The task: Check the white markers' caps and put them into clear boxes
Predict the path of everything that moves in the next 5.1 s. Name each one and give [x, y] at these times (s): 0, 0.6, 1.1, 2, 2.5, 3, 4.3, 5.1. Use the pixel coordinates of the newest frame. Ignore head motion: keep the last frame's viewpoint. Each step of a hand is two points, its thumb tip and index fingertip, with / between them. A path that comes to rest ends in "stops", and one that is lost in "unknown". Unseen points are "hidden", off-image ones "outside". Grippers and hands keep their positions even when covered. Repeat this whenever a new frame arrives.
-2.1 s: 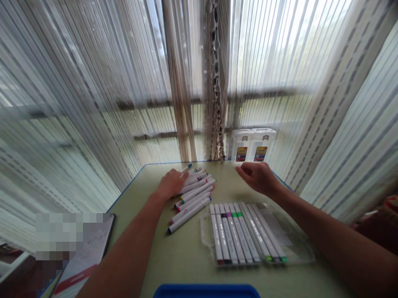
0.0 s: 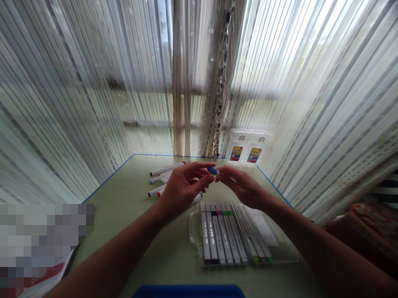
white marker with blue caps: [220, 175] [222, 176] [221, 174] [225, 175] [224, 177] [222, 178] [217, 179] [212, 172]
left hand: [216, 179]/[216, 167] [209, 175]/[214, 168] [206, 170]/[211, 171] [209, 175]/[212, 172] [210, 177]/[210, 178] [213, 183]/[212, 180] [212, 178]/[213, 178] [198, 166]/[198, 167]
right hand: [219, 178]/[215, 181] [222, 179]/[218, 184] [223, 177]/[220, 177] [223, 177]/[222, 177] [220, 179]/[221, 181] [219, 182]/[219, 183] [217, 183]/[215, 182] [228, 177]/[217, 170]

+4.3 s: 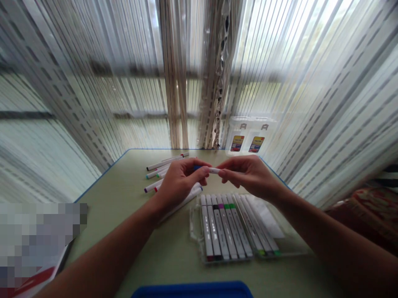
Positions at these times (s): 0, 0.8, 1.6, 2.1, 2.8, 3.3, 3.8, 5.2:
white marker with blue caps: [217, 171] [211, 164] [212, 162] [217, 158] [222, 157] [220, 159] [217, 168] [212, 161]
left hand: [212, 170]/[213, 170] [196, 158]/[197, 159] [203, 160]/[202, 162] [204, 160]/[207, 157] [200, 159]/[206, 155] [203, 161]/[206, 158] [213, 172]/[211, 168] [194, 159]/[200, 159]
right hand: [217, 175]/[215, 175] [230, 168]/[217, 161] [225, 167]/[222, 162] [231, 155]/[228, 155] [238, 154]/[230, 154] [235, 154]/[230, 155] [220, 170]/[218, 170] [228, 159]/[222, 158]

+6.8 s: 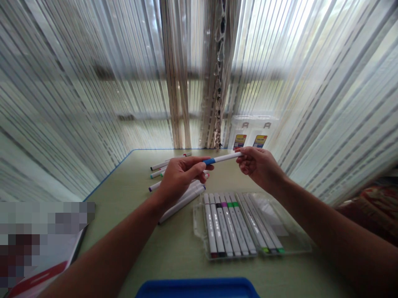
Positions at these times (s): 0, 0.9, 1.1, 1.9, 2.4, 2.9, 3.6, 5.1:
white marker with blue caps: [225, 157] [219, 161] [220, 165] [228, 173] [217, 166] [213, 160] [216, 156] [216, 167]
left hand: [209, 166]/[214, 161] [208, 164]/[204, 165] [213, 170]/[209, 169] [218, 177]/[224, 173] [211, 166]/[212, 164] [196, 159]/[200, 158] [190, 155]/[199, 155] [214, 170]/[215, 170]
right hand: [239, 151]/[236, 153] [232, 155]/[232, 159] [226, 163]/[225, 165] [217, 177]/[226, 177] [220, 167]/[221, 169] [227, 160]/[222, 158] [234, 153]/[226, 152] [223, 164]/[220, 167]

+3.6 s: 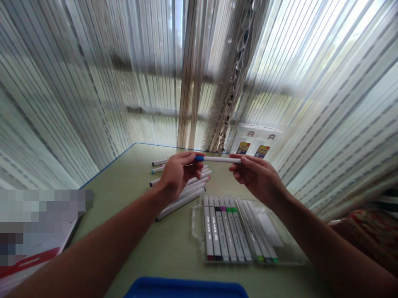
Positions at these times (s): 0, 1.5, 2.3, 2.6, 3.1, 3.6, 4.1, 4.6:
white marker with blue caps: [221, 160] [221, 171] [220, 171] [220, 166] [222, 162] [227, 160] [233, 167] [227, 163]
left hand: [196, 155]/[205, 156] [218, 172]/[219, 174] [219, 172]/[219, 173] [211, 162]/[213, 165] [203, 155]/[207, 160] [206, 160]/[213, 157] [222, 177]/[227, 167] [212, 164]/[214, 160]
right hand: [241, 159]/[232, 157] [229, 168]/[225, 171] [225, 173]/[221, 175] [235, 163]/[225, 164] [240, 159]/[229, 159] [243, 156]/[235, 157] [241, 159]/[235, 160] [237, 159]/[233, 162]

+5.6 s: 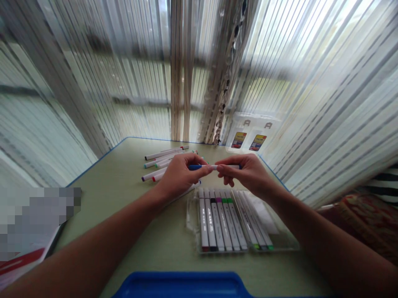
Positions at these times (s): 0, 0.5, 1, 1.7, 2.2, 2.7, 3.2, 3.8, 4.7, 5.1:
white marker with blue caps: [215, 167] [216, 168] [213, 159] [217, 153] [221, 152] [216, 156] [214, 165] [216, 168] [214, 162] [217, 157]
left hand: [216, 169]/[209, 171] [217, 168]/[214, 173] [209, 155]/[206, 162] [201, 148]/[205, 152] [200, 151]/[205, 150] [206, 157]/[206, 159] [214, 166]/[212, 168] [218, 170]/[216, 172] [212, 162]/[209, 170] [209, 158]/[207, 165]
right hand: [217, 169]/[214, 169] [216, 171]/[213, 171] [227, 156]/[218, 156] [235, 146]/[226, 150] [235, 147]/[228, 150] [232, 149]/[225, 154] [220, 163]/[216, 166] [215, 171]/[214, 173] [227, 155]/[218, 158] [233, 148]/[224, 153]

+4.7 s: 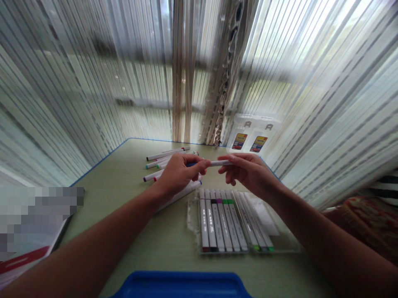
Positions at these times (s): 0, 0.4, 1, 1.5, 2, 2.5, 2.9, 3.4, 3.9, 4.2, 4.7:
white marker with blue caps: [215, 163] [218, 159] [225, 154] [226, 154] [222, 157] [215, 162] [215, 169] [216, 169] [216, 163] [218, 160] [222, 156]
left hand: [213, 163]/[210, 171] [210, 160]/[208, 166] [207, 159]/[209, 156] [209, 160]/[208, 158] [207, 160]/[204, 162] [212, 165]/[209, 166] [218, 170]/[215, 173] [220, 170]/[218, 176] [215, 164]/[213, 173] [211, 159]/[210, 171] [204, 156]/[208, 156]
right hand: [227, 157]/[219, 159] [234, 149]/[225, 154] [240, 148]/[233, 149] [237, 149]/[232, 151] [233, 150]/[227, 154] [228, 155]/[221, 159] [220, 166]/[214, 171] [216, 171]/[212, 169] [227, 157]/[219, 159] [231, 150]/[221, 156] [236, 148]/[228, 151]

